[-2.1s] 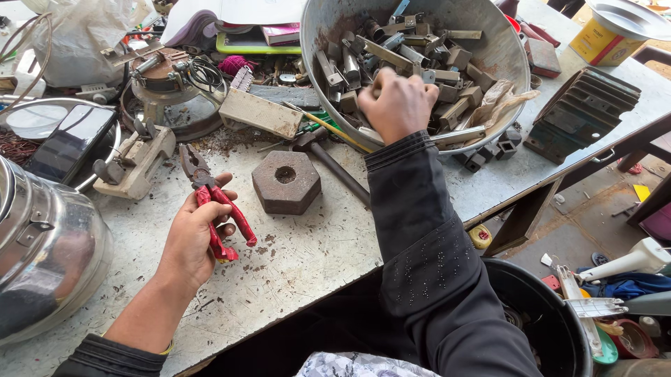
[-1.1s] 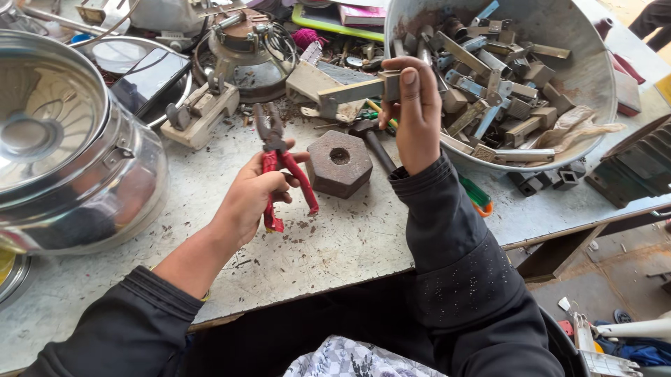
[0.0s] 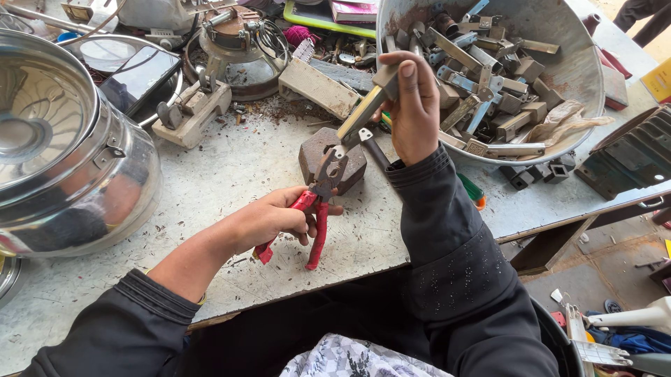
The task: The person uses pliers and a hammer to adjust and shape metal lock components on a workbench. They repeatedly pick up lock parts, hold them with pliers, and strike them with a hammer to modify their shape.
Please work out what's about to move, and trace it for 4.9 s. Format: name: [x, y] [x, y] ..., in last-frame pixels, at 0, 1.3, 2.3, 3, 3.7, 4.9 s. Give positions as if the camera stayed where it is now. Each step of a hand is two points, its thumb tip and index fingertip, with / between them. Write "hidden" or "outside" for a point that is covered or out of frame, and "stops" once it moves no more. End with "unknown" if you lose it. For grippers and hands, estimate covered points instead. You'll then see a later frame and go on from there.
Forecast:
red-handled pliers: [318, 197] [322, 210] [322, 205] [318, 198] [302, 189] [307, 191]
flat metal lock bar with bent end: [362, 112] [356, 125] [355, 124] [353, 121] [322, 108] [322, 112]
square metal lock sleeve: [389, 79] [370, 87] [369, 89] [370, 85] [333, 64] [329, 74]
left hand: [299, 228]/[332, 197] [311, 228]/[335, 213] [315, 227]/[332, 215] [319, 219]/[331, 206] [315, 201]/[324, 184] [317, 197]/[320, 182]
right hand: [411, 65]/[385, 58] [393, 69]/[365, 70] [387, 71]/[365, 71] [392, 70]/[369, 68] [321, 147]/[309, 112] [322, 160]/[315, 115]

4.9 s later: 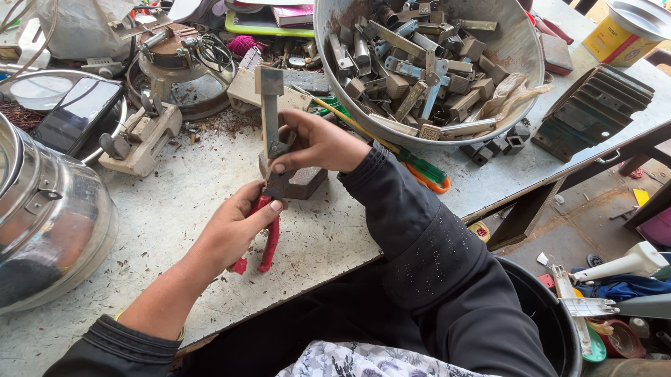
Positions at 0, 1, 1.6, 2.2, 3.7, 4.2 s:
red-handled pliers: [269, 201] [269, 190] [216, 163] [201, 157] [204, 173] [205, 172]
dark-handled hammer: [336, 155] [336, 155] [336, 155] [336, 155] [395, 131] [354, 140]
flat metal lock bar with bent end: [270, 120] [288, 108] [246, 91] [264, 127] [267, 149] [268, 147]
square metal lock sleeve: [269, 82] [300, 61] [272, 46] [296, 118] [294, 143] [296, 140]
left hand: [279, 205]/[281, 189] [285, 215]/[290, 197] [243, 172]/[224, 177] [199, 163]/[184, 158] [195, 181]/[193, 172] [202, 173]/[191, 172]
right hand: [277, 168]/[264, 124] [283, 157]/[272, 124] [291, 103]/[293, 59] [348, 184]/[346, 159] [435, 217]/[439, 170] [394, 205]/[389, 170]

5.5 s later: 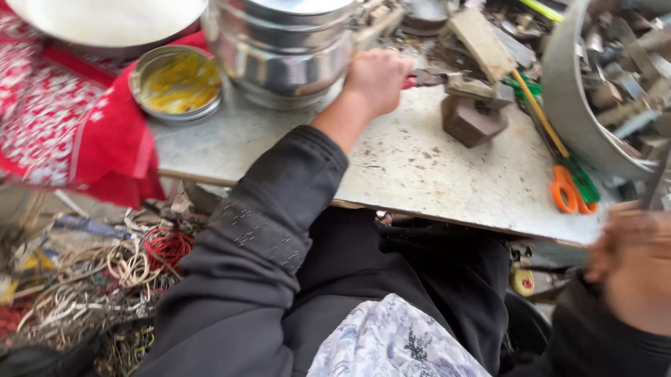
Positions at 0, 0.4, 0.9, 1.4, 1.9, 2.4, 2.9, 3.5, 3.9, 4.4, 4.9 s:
red-handled pliers: [411, 81] [421, 84] [420, 82] [416, 78] [423, 77] [425, 85] [424, 93] [430, 99] [431, 100] [441, 98] [433, 101]
dark-handled hammer: [658, 183] [546, 140] [576, 140] [575, 128] [565, 129] [563, 131] [565, 131] [562, 128] [559, 129] [562, 135] [567, 155]
flat metal lock bar with bent end: [472, 89] [487, 93] [490, 90] [485, 85] [489, 85] [489, 100] [491, 104] [499, 105] [499, 106] [506, 107] [500, 110]
square metal lock sleeve: [502, 94] [516, 99] [523, 94] [519, 90] [522, 91] [520, 107] [518, 110] [525, 110] [525, 111] [534, 111] [528, 113]
left hand: [411, 83]/[397, 77] [424, 82]/[412, 79] [411, 90]/[411, 77] [408, 87]/[409, 73] [429, 89]/[413, 74] [425, 105]/[410, 89] [422, 115]/[411, 109] [434, 122]/[410, 115] [441, 126]/[408, 117] [451, 117]/[414, 118] [444, 121]/[412, 121]
right hand: [621, 229]/outside [534, 200]/[562, 160] [561, 173]/[599, 140] [555, 175]/[587, 147] [546, 176]/[578, 147] [548, 177]/[581, 149] [550, 178]/[583, 150] [545, 176]/[582, 147] [544, 175]/[582, 146] [549, 182]/[580, 152] [565, 214]/[564, 213]

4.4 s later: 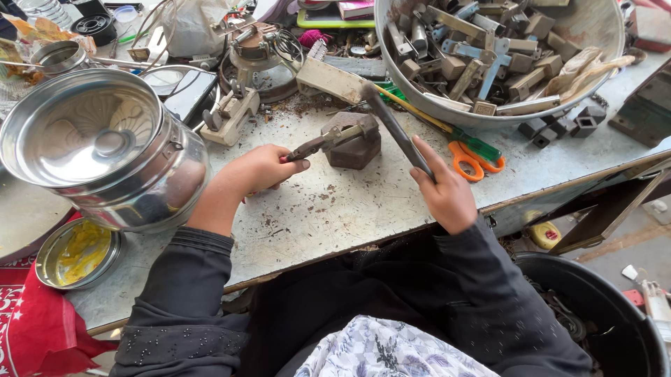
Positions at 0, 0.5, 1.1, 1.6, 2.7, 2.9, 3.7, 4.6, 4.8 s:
dark-handled hammer: [397, 132] [401, 150] [399, 132] [378, 155] [437, 182] [440, 169] hidden [408, 132] [404, 134]
flat metal lock bar with bent end: [347, 134] [345, 138] [334, 132] [332, 138] [344, 136] [336, 136] [337, 133] stops
square metal lock sleeve: [368, 126] [365, 129] [352, 119] hidden [367, 125] [357, 124] [357, 121] stops
left hand: [308, 166]/[285, 180] [307, 170]/[289, 181] [303, 172]/[290, 179] [307, 173]/[294, 179] [287, 163]/[286, 161] stops
right hand: [413, 172]/[419, 137] [427, 196]/[426, 195] [451, 182]/[443, 158] [424, 202]/[417, 173] [445, 221]/[451, 187] [468, 221]/[471, 180] [585, 136]/[564, 135] [433, 164]/[422, 138] [420, 156]/[416, 127]

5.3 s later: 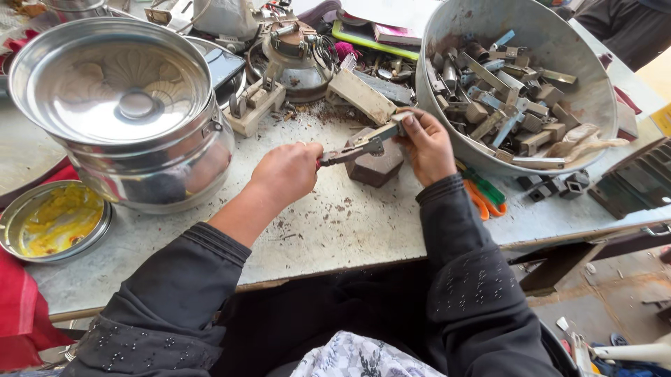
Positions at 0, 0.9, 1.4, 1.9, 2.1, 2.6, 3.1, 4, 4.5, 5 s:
red-handled pliers: [324, 160] [337, 172] [336, 171] [317, 163] [316, 163] [322, 164] [325, 164] [322, 159] stops
dark-handled hammer: hidden hidden hidden hidden [404, 125] [424, 156] [489, 137] [423, 148] [535, 113] [430, 148]
flat metal lock bar with bent end: [383, 133] [394, 143] [392, 145] [368, 137] [365, 135] [365, 141] [365, 142] [363, 137] [364, 147] [365, 140]
square metal lock sleeve: [404, 121] [424, 126] [419, 132] [387, 128] [384, 126] [386, 129] [383, 130] [382, 123] [384, 138] [385, 130]
left hand: [315, 163]/[311, 166] [338, 183]/[326, 180] [335, 177]/[324, 178] [334, 176]/[305, 172] [327, 177]/[306, 172] [316, 177]/[306, 170] [307, 171]/[310, 173] [304, 171]/[308, 170] [301, 166]/[304, 161] [302, 165]/[304, 160]
right hand: [410, 116]/[401, 110] [412, 118]/[410, 118] [406, 127]/[406, 122] [401, 129]/[407, 117] [407, 142]/[412, 134] [433, 187]/[442, 166] [498, 199]/[503, 183] [432, 188]/[435, 182] [518, 180]/[518, 168] [444, 189]/[449, 152]

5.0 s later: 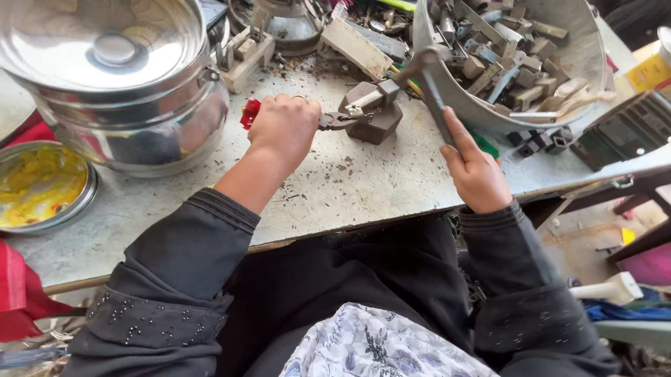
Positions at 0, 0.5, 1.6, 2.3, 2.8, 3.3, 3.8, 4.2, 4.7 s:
red-handled pliers: [322, 120] [332, 153] [332, 140] [342, 134] [355, 149] [370, 174] [355, 149] [345, 140] [353, 146]
dark-handled hammer: [437, 110] [445, 142] [435, 120] hidden hidden [415, 85] stops
flat metal lock bar with bent end: [367, 101] [381, 106] [382, 102] [390, 81] [399, 104] [419, 121] [396, 78] [378, 68] [396, 78]
square metal lock sleeve: [389, 90] [398, 94] [404, 93] [414, 63] [425, 81] [443, 87] [439, 75] [509, 112] [581, 150]
left hand: [299, 126]/[302, 122] [351, 136]/[341, 155] [349, 131]/[342, 147] [354, 121]/[350, 140] [363, 136]/[361, 167] [378, 162]/[370, 191] [368, 140]/[359, 162] [359, 135]/[350, 152] [370, 149]/[365, 160]
right hand: [448, 154]/[456, 115] [449, 181]/[456, 147] [445, 153]/[442, 122] [419, 50]/[406, 52] [436, 55]/[407, 75] [471, 61]/[431, 79] [440, 63]/[430, 79] [515, 110]/[508, 112] [557, 167]/[585, 161]

